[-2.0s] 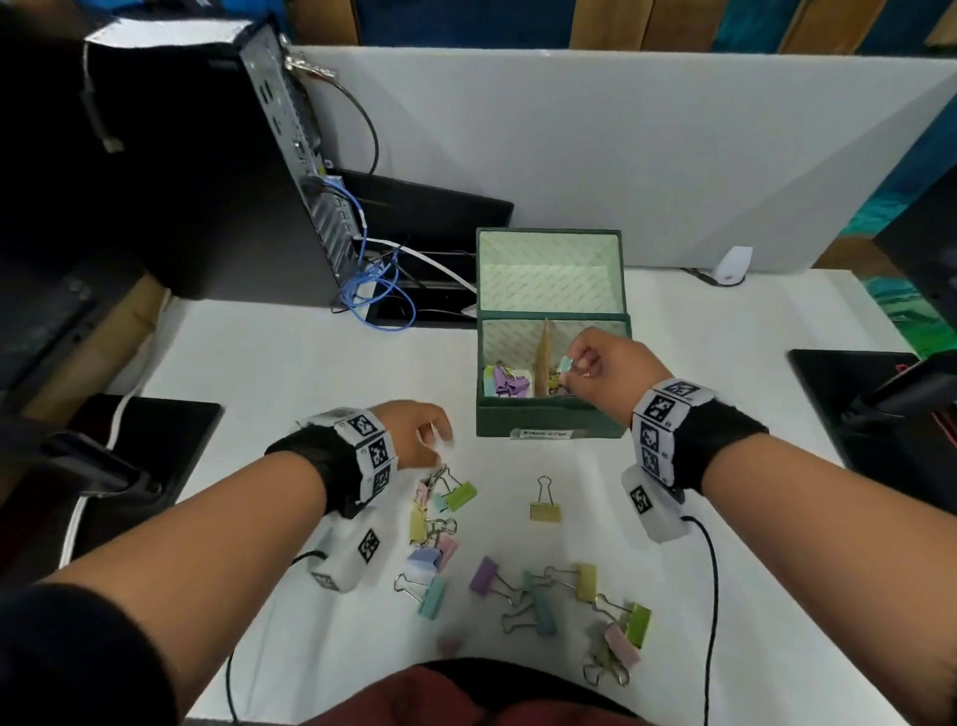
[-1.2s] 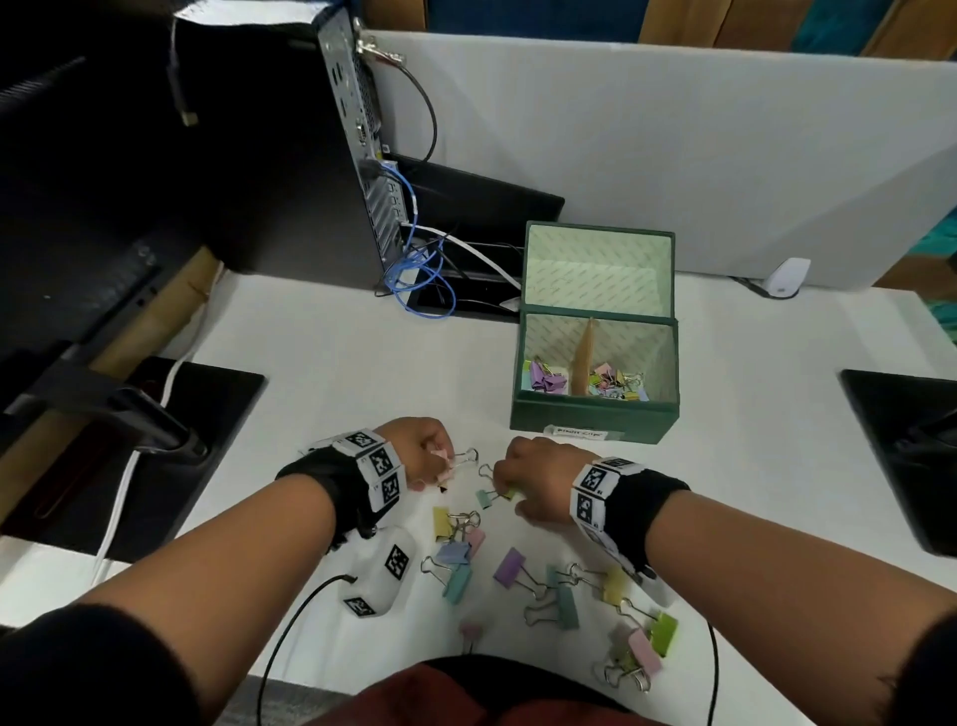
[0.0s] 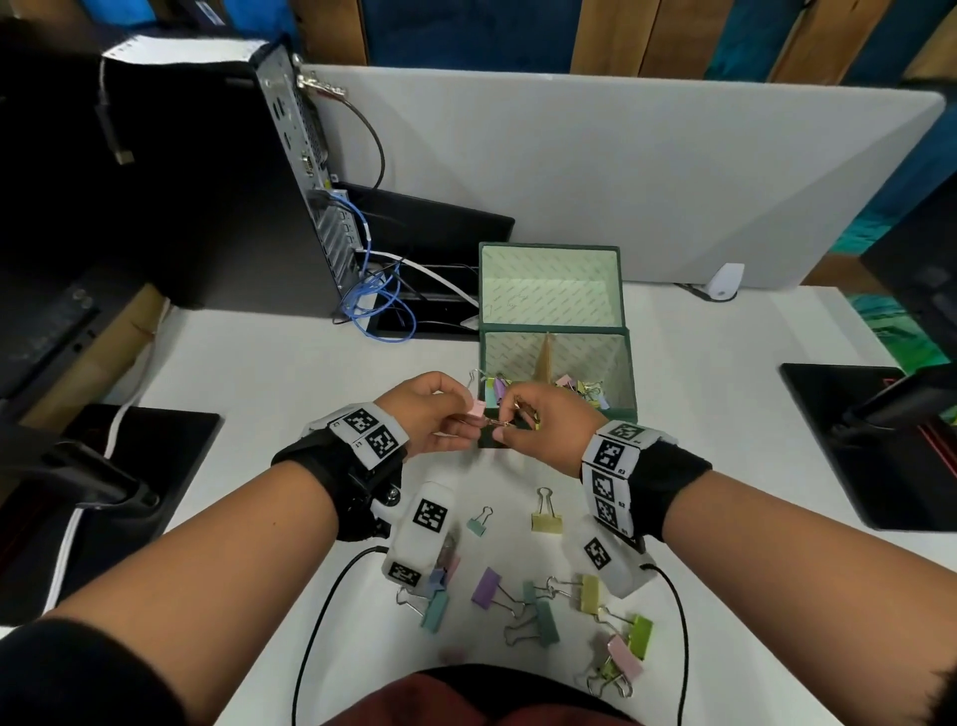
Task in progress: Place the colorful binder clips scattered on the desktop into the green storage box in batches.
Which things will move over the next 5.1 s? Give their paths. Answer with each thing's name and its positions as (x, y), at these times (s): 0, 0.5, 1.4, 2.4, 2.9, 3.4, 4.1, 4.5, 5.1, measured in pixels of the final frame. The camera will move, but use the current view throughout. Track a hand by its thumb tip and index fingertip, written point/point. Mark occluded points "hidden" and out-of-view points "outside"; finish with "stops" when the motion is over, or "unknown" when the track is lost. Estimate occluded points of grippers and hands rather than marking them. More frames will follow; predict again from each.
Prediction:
lime green binder clip: (526, 413) (642, 374) (520, 452) (506, 392) hidden hidden hidden hidden hidden
light pink binder clip: (477, 407) (513, 370) hidden hidden hidden hidden hidden hidden hidden
yellow binder clip: (546, 522) (546, 522) (546, 522) (525, 384) hidden hidden hidden hidden hidden
yellow binder clip: (419, 548) (419, 548) (416, 546) (420, 465) (451, 393) (464, 371) hidden hidden hidden
light blue binder clip: (431, 582) (431, 582) (431, 582) (433, 481) (485, 395) (507, 382) hidden hidden hidden
pink binder clip: (450, 566) (450, 566) (450, 566) (450, 566) (450, 566) (450, 566) (450, 566) (477, 534) (466, 475)
small teal binder clip: (529, 591) (529, 591) (529, 591) (529, 591) (529, 591) (529, 591) (529, 591) (529, 591) (534, 518)
left hand: (470, 401)/(467, 399) (517, 368)/(517, 363) (425, 563)/(440, 518) (436, 493)/(444, 474) (453, 399)/(474, 387) (484, 374)/(491, 364) (483, 478)/(505, 467) (471, 556)/(501, 531) (475, 496)/(484, 476)
right hand: (492, 430)/(501, 427) (613, 390)/(627, 375) (531, 444)/(520, 444) (517, 397)/(512, 376) (465, 413)/(473, 384) (540, 387)/(528, 347) (531, 527)/(496, 473) (520, 607)/(496, 512) (527, 532)/(510, 505)

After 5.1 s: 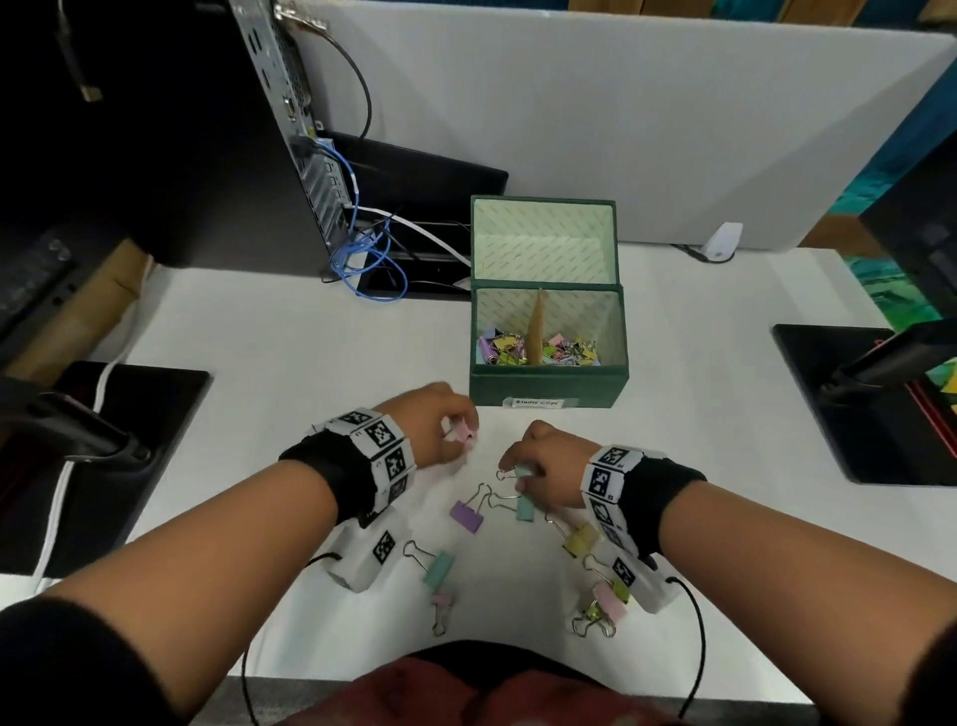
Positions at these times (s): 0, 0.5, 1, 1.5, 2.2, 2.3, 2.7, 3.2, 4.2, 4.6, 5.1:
pink binder clip: (458, 431) (517, 347) (507, 344) (507, 344) hidden hidden hidden hidden hidden hidden hidden
teal binder clip: (438, 569) (438, 569) (438, 569) (448, 559) (447, 537) (447, 537) (447, 537) (445, 536) (487, 330) hidden hidden
purple binder clip: (467, 516) (467, 516) (467, 516) (467, 516) (467, 516) (467, 516) (467, 516) (467, 517) (495, 317) (506, 329) (506, 329)
lime green binder clip: (619, 590) (619, 590) (619, 590) (619, 590) (619, 590) (619, 590) (619, 590) (619, 590) (619, 590) (619, 590) (626, 567)
small pink binder clip: (443, 602) (443, 602) (443, 602) (497, 479) (568, 319) (575, 312) hidden hidden hidden hidden hidden
left hand: (466, 450)/(476, 431) (519, 340)/(527, 303) (447, 579)/(491, 561) (450, 580)/(472, 569) (563, 332)/(572, 316) (571, 322)/(581, 304) (539, 408)/(553, 390) (436, 565)/(490, 503) (502, 355)/(512, 312) (512, 344)/(528, 284) (569, 526)/(600, 506)
right hand: (518, 486)/(501, 461) (547, 499)/(501, 478) (544, 486)/(524, 476) (565, 481)/(563, 476) (618, 362)/(592, 320) (627, 373)/(593, 333) (594, 457)/(566, 446) (528, 534)/(521, 489) (594, 446)/(585, 443) (621, 541)/(602, 512) (627, 584)/(603, 553)

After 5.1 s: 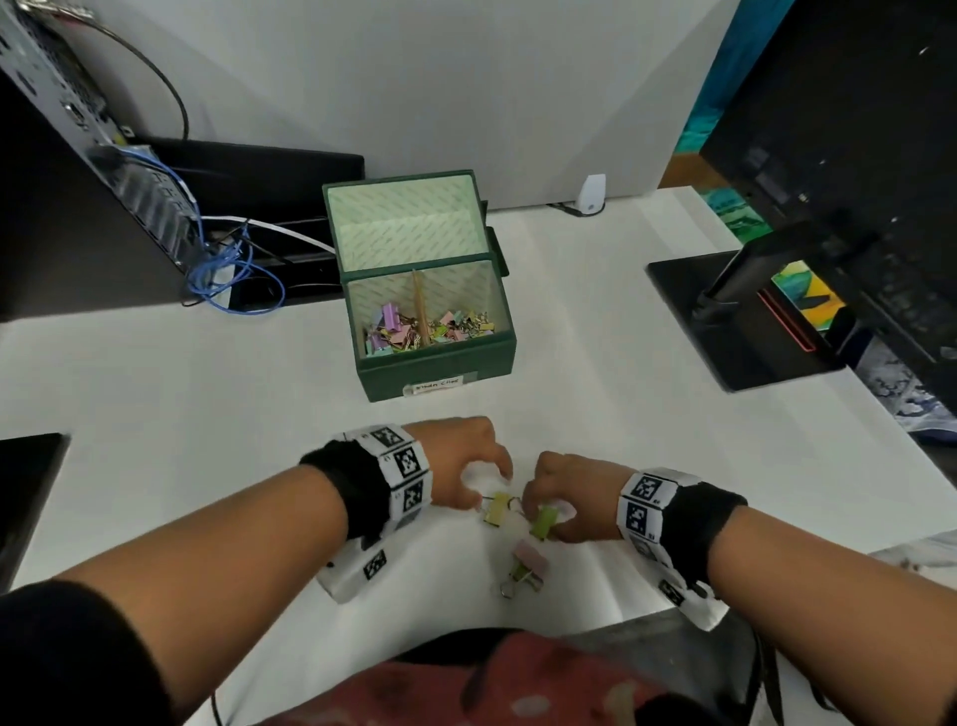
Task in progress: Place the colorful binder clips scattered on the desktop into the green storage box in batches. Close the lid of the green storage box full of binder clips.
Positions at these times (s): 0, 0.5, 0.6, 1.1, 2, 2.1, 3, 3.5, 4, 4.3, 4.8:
yellow binder clip: (496, 509) (484, 486) (483, 482) (460, 421) (478, 395) hidden hidden hidden hidden hidden hidden
lime green binder clip: (544, 521) (533, 504) (538, 489) (542, 460) (554, 407) (528, 397) hidden hidden hidden hidden hidden
pink binder clip: (531, 558) (517, 541) (516, 524) (511, 452) (510, 400) (498, 374) (363, 284) hidden hidden hidden hidden
small lime green binder clip: (519, 572) (519, 572) (519, 572) (519, 572) (519, 572) (519, 572) (500, 447) (515, 406) hidden hidden hidden
left hand: (481, 497)/(509, 470) (479, 498)/(499, 493) (482, 495)/(504, 490) (469, 427)/(491, 412) (523, 419)/(516, 394) (514, 380)/(507, 373) (376, 279)/(381, 276) (368, 299)/(382, 267) (359, 346)/(346, 291) (354, 361)/(346, 308) (356, 358)/(346, 306)
right hand: (546, 536)/(522, 513) (515, 546)/(525, 495) (511, 515)/(534, 484) (534, 479)/(536, 451) (546, 419)/(549, 403) (524, 410)/(527, 392) (499, 468)/(496, 443) (522, 419)/(515, 409) (466, 298)/(454, 278) (477, 256)/(503, 262) (472, 177)/(461, 220)

